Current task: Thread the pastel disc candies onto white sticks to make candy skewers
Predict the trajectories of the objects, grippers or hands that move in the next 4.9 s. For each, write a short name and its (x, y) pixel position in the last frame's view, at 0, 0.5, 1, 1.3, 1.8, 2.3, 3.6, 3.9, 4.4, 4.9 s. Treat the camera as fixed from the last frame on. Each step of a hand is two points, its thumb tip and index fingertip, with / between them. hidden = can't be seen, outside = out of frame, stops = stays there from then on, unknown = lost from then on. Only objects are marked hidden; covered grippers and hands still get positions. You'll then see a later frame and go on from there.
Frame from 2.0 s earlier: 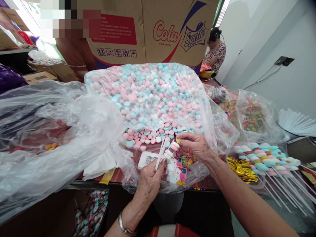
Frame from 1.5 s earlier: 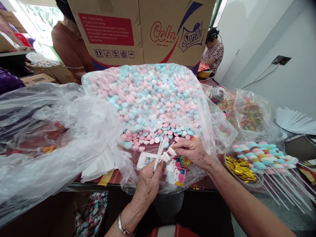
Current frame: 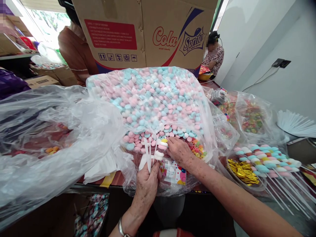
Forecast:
bunch of white sticks: (148, 156) (149, 155) (150, 155) (158, 156) (158, 156) (158, 157) (155, 156) (152, 153) (155, 151) (166, 152)
candy skewer with yellow ring: (160, 151) (161, 152) (162, 152) (167, 154) (168, 154) (167, 154) (164, 154) (165, 152) (174, 149) (183, 147)
yellow ring candy: (164, 141) (166, 141) (167, 141) (173, 144) (174, 145) (172, 145) hidden (167, 147) (177, 143) (186, 139)
blue disc candy: hidden hidden (173, 143) (178, 137) (176, 139) (174, 141) (167, 144) (170, 143) (179, 138) (190, 135)
left hand: (159, 162)/(159, 174) (159, 163)/(159, 173) (160, 163)/(160, 175) (163, 163)/(161, 178) (163, 164)/(161, 179) (162, 163)/(161, 177) (162, 161)/(162, 173) (163, 160)/(162, 174) (165, 157)/(165, 156) (173, 162)/(169, 174)
right hand: (168, 146)/(166, 147) (177, 143)/(174, 144) (174, 146)/(171, 144) (178, 137)/(181, 135) (178, 139)/(178, 137) (176, 141)/(173, 135) (171, 149)/(163, 142) (171, 151)/(171, 132) (171, 152)/(173, 137) (184, 141)/(181, 136)

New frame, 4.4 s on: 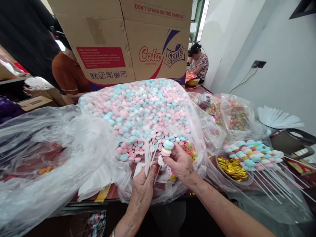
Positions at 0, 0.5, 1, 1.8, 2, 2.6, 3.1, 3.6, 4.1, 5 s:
bunch of white sticks: (148, 159) (158, 159) (157, 157) (146, 154) (141, 157) (143, 168) (143, 165) (147, 162) (147, 161) (154, 164)
candy skewer with yellow ring: (165, 155) (172, 152) (191, 144) hidden hidden hidden hidden hidden hidden hidden
pink and blue candy skewer: hidden hidden (164, 155) (156, 153) (152, 153) (157, 159) (156, 157) (158, 157) (158, 157) (163, 160)
yellow ring candy: (167, 149) (174, 144) (193, 135) hidden hidden hidden hidden hidden hidden hidden
blue disc candy: (168, 144) (177, 140) (195, 130) hidden hidden hidden hidden hidden hidden hidden
left hand: (156, 164)/(158, 163) (165, 167)/(163, 181) (171, 164)/(168, 167) (159, 161)/(158, 164) (155, 163)/(156, 168) (156, 171)/(159, 173) (155, 169)/(158, 175) (156, 168)/(159, 177) (158, 166)/(159, 172) (157, 172)/(157, 184)
right hand: (162, 158)/(164, 143) (172, 147)/(170, 142) (195, 139)/(188, 137) (256, 134)/(250, 132) (209, 143)/(202, 140) (173, 152)/(168, 152) (167, 153)/(164, 154) (165, 149)/(162, 149) (164, 155)/(160, 156) (168, 149)/(168, 144)

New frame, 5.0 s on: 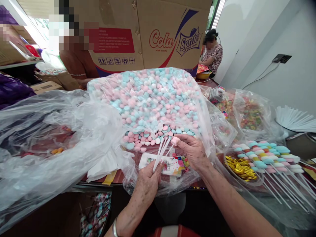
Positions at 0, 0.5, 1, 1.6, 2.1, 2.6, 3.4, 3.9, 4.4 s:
bunch of white sticks: (159, 155) (161, 159) (157, 156) (153, 156) (153, 157) (158, 158) (164, 157) (163, 154) (157, 155)
pink and blue candy skewer: (168, 152) (168, 156) (166, 153) (163, 154) (162, 155) (166, 155) (169, 156) (168, 154) (165, 154)
pink disc candy: (175, 141) (172, 146) (164, 158) (161, 158) (160, 159) (164, 159) (168, 159) (167, 157) (164, 158)
left hand: (162, 163)/(162, 174) (165, 167)/(167, 173) (163, 163)/(165, 166) (160, 164)/(161, 169) (160, 165)/(160, 169) (162, 166)/(164, 172) (163, 164)/(168, 160) (165, 161)/(166, 171) (163, 163)/(163, 168)
right hand: (176, 141)/(175, 137) (173, 148)/(170, 143) (170, 155)/(164, 149) (174, 154)/(174, 156) (184, 139)/(181, 142) (182, 142)/(178, 142) (178, 145)/(174, 141) (173, 154)/(166, 148) (182, 135)/(176, 133)

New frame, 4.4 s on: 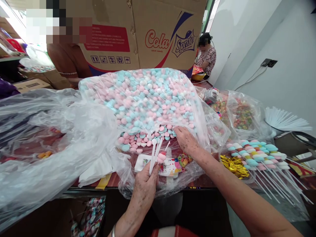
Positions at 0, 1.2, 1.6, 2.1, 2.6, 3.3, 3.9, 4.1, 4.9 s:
bunch of white sticks: (154, 157) (148, 157) (147, 157) (153, 159) (156, 158) (158, 159) (157, 157) (157, 155) (159, 159)
blue disc candy: hidden hidden (168, 144) (171, 141) (172, 142) (168, 147) (164, 156) (168, 150) (170, 153)
left hand: (160, 164)/(160, 170) (155, 164)/(155, 172) (154, 165)/(154, 174) (155, 166)/(155, 176) (157, 166)/(159, 175) (159, 167)/(161, 172) (160, 165)/(161, 173) (160, 163)/(163, 169) (161, 166)/(162, 175)
right hand: (179, 136)/(173, 134) (173, 140)/(168, 139) (171, 147)/(169, 147) (171, 142)/(170, 138) (172, 142)/(172, 139) (170, 149)/(166, 143) (167, 159)/(159, 154) (181, 140)/(175, 136) (189, 142)/(186, 142)

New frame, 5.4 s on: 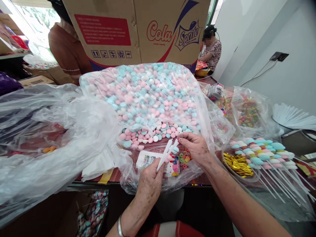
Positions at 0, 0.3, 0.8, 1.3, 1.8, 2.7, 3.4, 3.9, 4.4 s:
bunch of white sticks: (164, 155) (162, 154) (162, 155) (162, 154) (159, 154) (152, 154) (153, 154) (154, 155) (160, 156)
pink and blue candy skewer: (171, 154) (168, 153) (170, 153) (169, 153) (167, 153) (161, 152) (162, 152) (163, 152) (167, 155)
pink disc candy: (168, 158) (166, 157) (168, 158) (167, 158) (164, 157) (158, 156) (159, 157) (160, 157) (164, 158)
blue disc candy: (175, 150) (171, 147) (173, 148) (173, 148) (170, 148) (164, 147) (165, 147) (166, 148) (170, 151)
left hand: (164, 163)/(168, 164) (163, 161)/(167, 161) (165, 161)/(168, 162) (164, 161)/(166, 171) (162, 162)/(163, 169) (158, 161)/(159, 167) (159, 161)/(160, 167) (160, 161)/(160, 170) (160, 163)/(163, 167)
right hand: (178, 139)/(177, 138) (178, 143)/(175, 141) (179, 140)/(176, 137) (180, 146)/(173, 140) (182, 142)/(174, 136) (179, 136)/(176, 136) (178, 140)/(176, 142) stops

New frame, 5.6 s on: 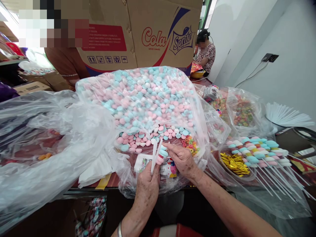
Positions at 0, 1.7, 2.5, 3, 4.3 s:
bunch of white sticks: (155, 157) hidden (151, 160) (174, 172) (132, 163)
pink and blue candy skewer: (161, 155) (261, 132) hidden hidden hidden
blue disc candy: (162, 153) (262, 133) hidden hidden hidden
blue disc candy: (164, 147) (259, 125) hidden hidden hidden
right hand: (168, 150)/(160, 144) (253, 133)/(254, 122) (163, 198)/(165, 171) unknown

